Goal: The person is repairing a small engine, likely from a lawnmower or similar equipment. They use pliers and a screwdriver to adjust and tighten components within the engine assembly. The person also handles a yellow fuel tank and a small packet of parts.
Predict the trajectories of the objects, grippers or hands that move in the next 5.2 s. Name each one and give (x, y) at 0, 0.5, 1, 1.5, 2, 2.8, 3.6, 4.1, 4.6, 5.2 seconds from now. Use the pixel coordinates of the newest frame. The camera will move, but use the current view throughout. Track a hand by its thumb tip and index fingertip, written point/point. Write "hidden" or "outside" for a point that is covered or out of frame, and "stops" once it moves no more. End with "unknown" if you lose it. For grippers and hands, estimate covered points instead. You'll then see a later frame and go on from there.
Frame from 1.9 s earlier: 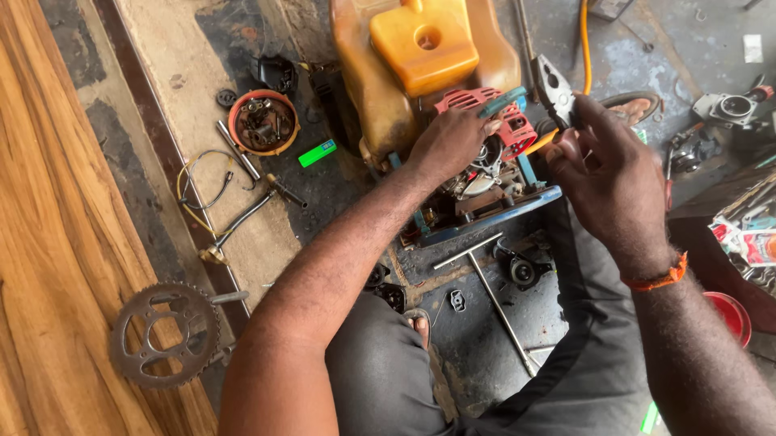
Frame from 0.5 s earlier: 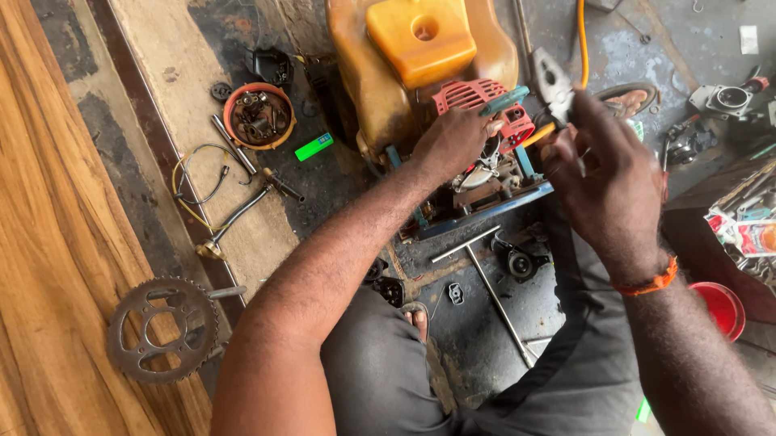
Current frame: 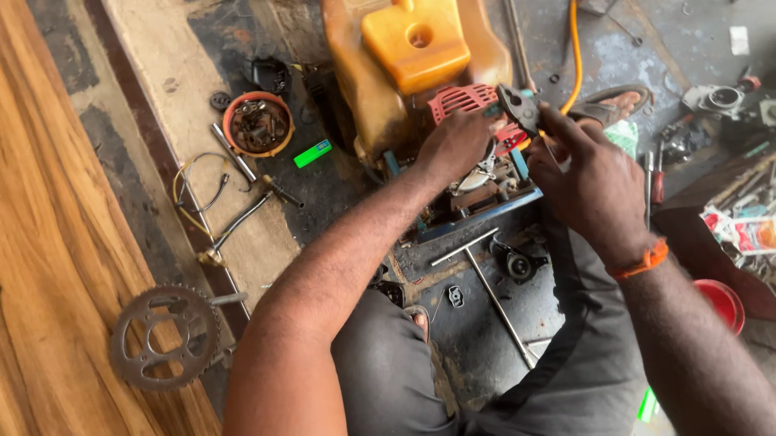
metal pliers with reddish handles: (530, 121) (524, 115) (531, 123) (655, 295) (691, 391) hidden hidden hidden hidden hidden
teal T-handle screwdriver: (495, 110) (496, 112) (490, 101) (602, 185) (666, 318) hidden hidden hidden hidden hidden
engine sprayer with yellow tank: (421, 82) (421, 82) (421, 82) (421, 82) (421, 82) (421, 82) (426, 67) (434, 67) (481, 98) (466, 107)
left hand: (477, 129)/(499, 105) (475, 126)/(473, 129) (492, 125)/(483, 136) (628, 232)/(608, 236) (583, 368)/(596, 301) (344, 259)/(364, 244) (303, 56)/(305, 87) (289, 16)/(292, 53) outside outside
right hand: (537, 160)/(546, 119) (531, 153)/(538, 114) (536, 166)/(549, 119) (654, 275)/(630, 262) (673, 377)/(669, 371) (655, 304)/(656, 307) (443, 159)/(492, 120) (452, 192)/(506, 150) (481, 258)/(545, 226) (528, 253)/(497, 261)

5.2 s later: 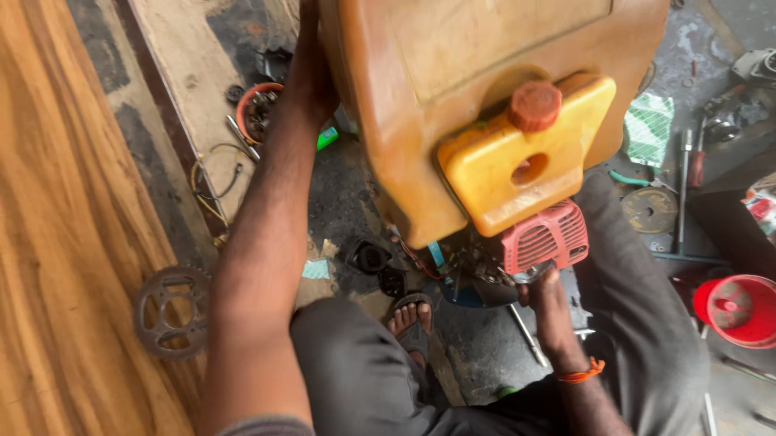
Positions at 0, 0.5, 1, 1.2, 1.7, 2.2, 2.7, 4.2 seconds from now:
engine sprayer with yellow tank: (491, 121) (424, 117) (527, 90) (516, 83) (534, 93) stops
metal carburetor: hidden (510, 231) (510, 231) (553, 174) (621, 182) (628, 196) (611, 181) (617, 200)
left hand: (300, 5)/(350, 9) outside outside outside (512, 75)/(481, 45) (591, 186)/(587, 182) (599, 175)/(599, 169) (582, 186)/(589, 184)
right hand: (554, 270)/(524, 276) (579, 180)/(507, 202) (575, 185)/(544, 192) (565, 176)/(537, 186) (587, 176)/(601, 179) (588, 191)/(622, 189) (614, 319)/(656, 284) (616, 267)/(639, 252)

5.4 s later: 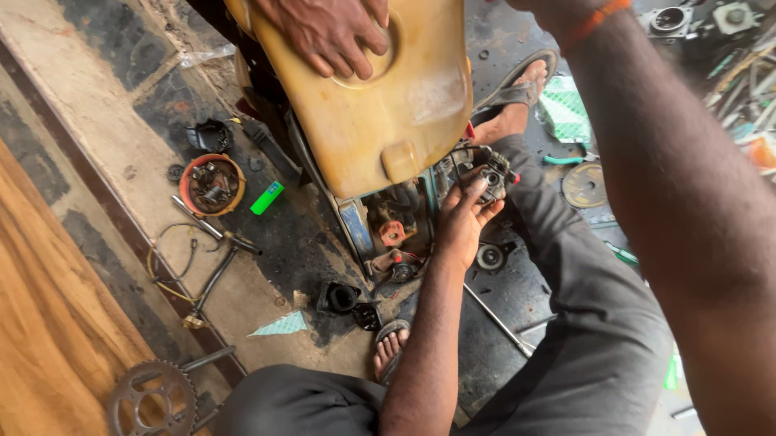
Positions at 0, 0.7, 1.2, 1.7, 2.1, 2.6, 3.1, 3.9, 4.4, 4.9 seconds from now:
metal carburetor: (489, 183) (500, 168) (492, 175) (485, 152) (491, 140) (492, 142) (484, 144) (489, 146) (477, 156) (505, 151)
thin yellow fuel hose: hidden (515, 117) (511, 143) (508, 154) (507, 153) (502, 153) (500, 153) (489, 178) (471, 185) hidden
left hand: (479, 183)/(485, 173) (493, 175)/(486, 159) (495, 164)/(487, 165) (469, 150)/(478, 151) (472, 137)/(477, 138) (485, 136)/(485, 140) (481, 140)/(477, 141) (469, 155)/(482, 166) (452, 170)/(455, 163) (494, 155)/(494, 141)
right hand: outside (552, 94)/(538, 100) (543, 132)/(532, 113) (517, 167)/(510, 160) (514, 165)/(511, 159) (513, 161)/(509, 154) (506, 155)/(504, 152) (502, 159)/(492, 163) (481, 169)/(478, 154) (522, 227)/(533, 229)

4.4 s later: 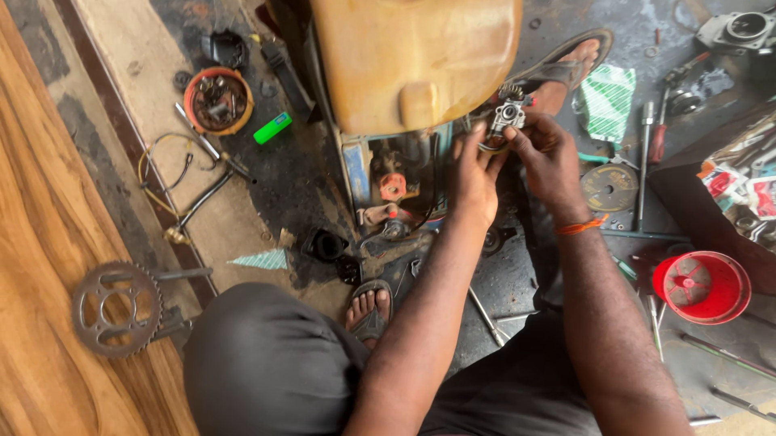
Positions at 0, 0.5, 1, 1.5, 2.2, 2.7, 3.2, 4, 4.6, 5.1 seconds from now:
metal carburetor: (508, 117) (538, 120) (510, 151) (527, 168) (534, 160) (536, 163) (538, 164) (537, 160) (526, 170) (521, 176)
black plastic air filter housing: (348, 269) (348, 269) (348, 269) (415, 248) (581, 196) (542, 159) (538, 159) (545, 153) (518, 162) (513, 164)
left hand: (477, 127)/(481, 122) (526, 121)/(529, 108) (504, 154)/(503, 143) (515, 166)/(523, 158) (526, 167)/(528, 155) (532, 164)/(533, 154) (534, 165)/(533, 153) (534, 163)/(535, 156) (515, 149)/(533, 155) (519, 148)/(528, 151)
right hand: (509, 132)/(509, 115) (531, 204)/(541, 211) (364, 274)/(374, 253) (447, 282)/(446, 274) (614, 177)/(595, 164) (569, 137)/(557, 138) (571, 138)/(557, 135) (579, 129)/(568, 132) (549, 151)/(554, 125) (532, 160)/(543, 121)

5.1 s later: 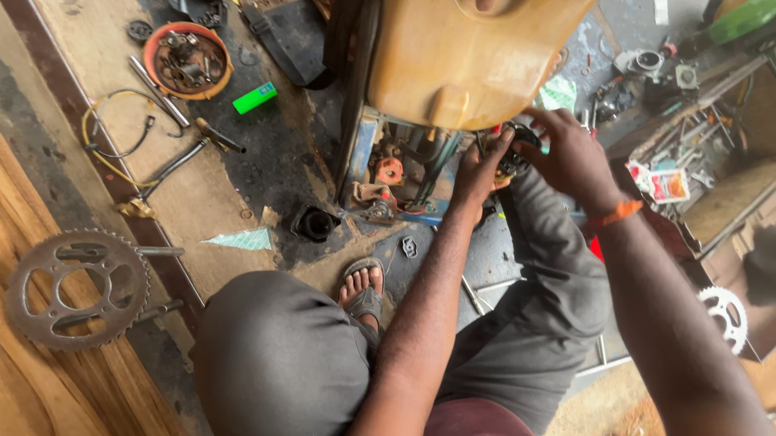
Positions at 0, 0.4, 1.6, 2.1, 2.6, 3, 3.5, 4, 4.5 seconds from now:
metal carburetor: (503, 163) (495, 154) (497, 143) (498, 138) (500, 144) hidden hidden hidden hidden
black plastic air filter housing: (517, 148) (512, 152) (523, 148) (519, 148) (518, 152) (515, 151) (502, 152) stops
left hand: (506, 137)/(506, 141) (502, 144)/(500, 139) (504, 158)/(503, 135) (502, 155)/(498, 134) (502, 154)/(499, 138) (496, 159)/(492, 141) (495, 154)/(493, 138) (490, 155)/(483, 143) (480, 150)/(483, 122)
right hand: (516, 149)/(525, 112) (530, 158)/(516, 152) (531, 167)/(552, 127) (532, 165)/(539, 128) (522, 170)/(536, 135) (534, 171)/(547, 164) (516, 162)/(521, 172) (510, 168)/(503, 150) (518, 161)/(508, 143)

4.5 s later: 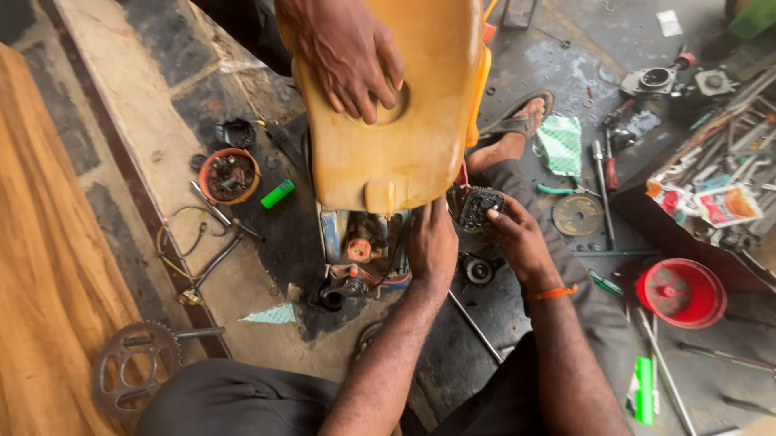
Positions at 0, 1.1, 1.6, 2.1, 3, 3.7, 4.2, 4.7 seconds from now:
black plastic air filter housing: (480, 210) (481, 222) (482, 228) (481, 229) (459, 215) (459, 209) (464, 203) (463, 203)
left hand: (445, 210)/(440, 186) (441, 216)/(445, 199) (456, 232)/(440, 219) (458, 210)/(466, 213) (450, 220)/(444, 210) (445, 225)/(443, 216) (448, 213)/(439, 210) (457, 212)/(454, 222)
right hand: (493, 213)/(487, 195) (492, 220)/(490, 185) (494, 227)/(494, 194) (494, 227)/(490, 204) (465, 223)/(463, 195) (460, 221)/(462, 191) (464, 208)/(466, 190) (526, 236)/(531, 216)

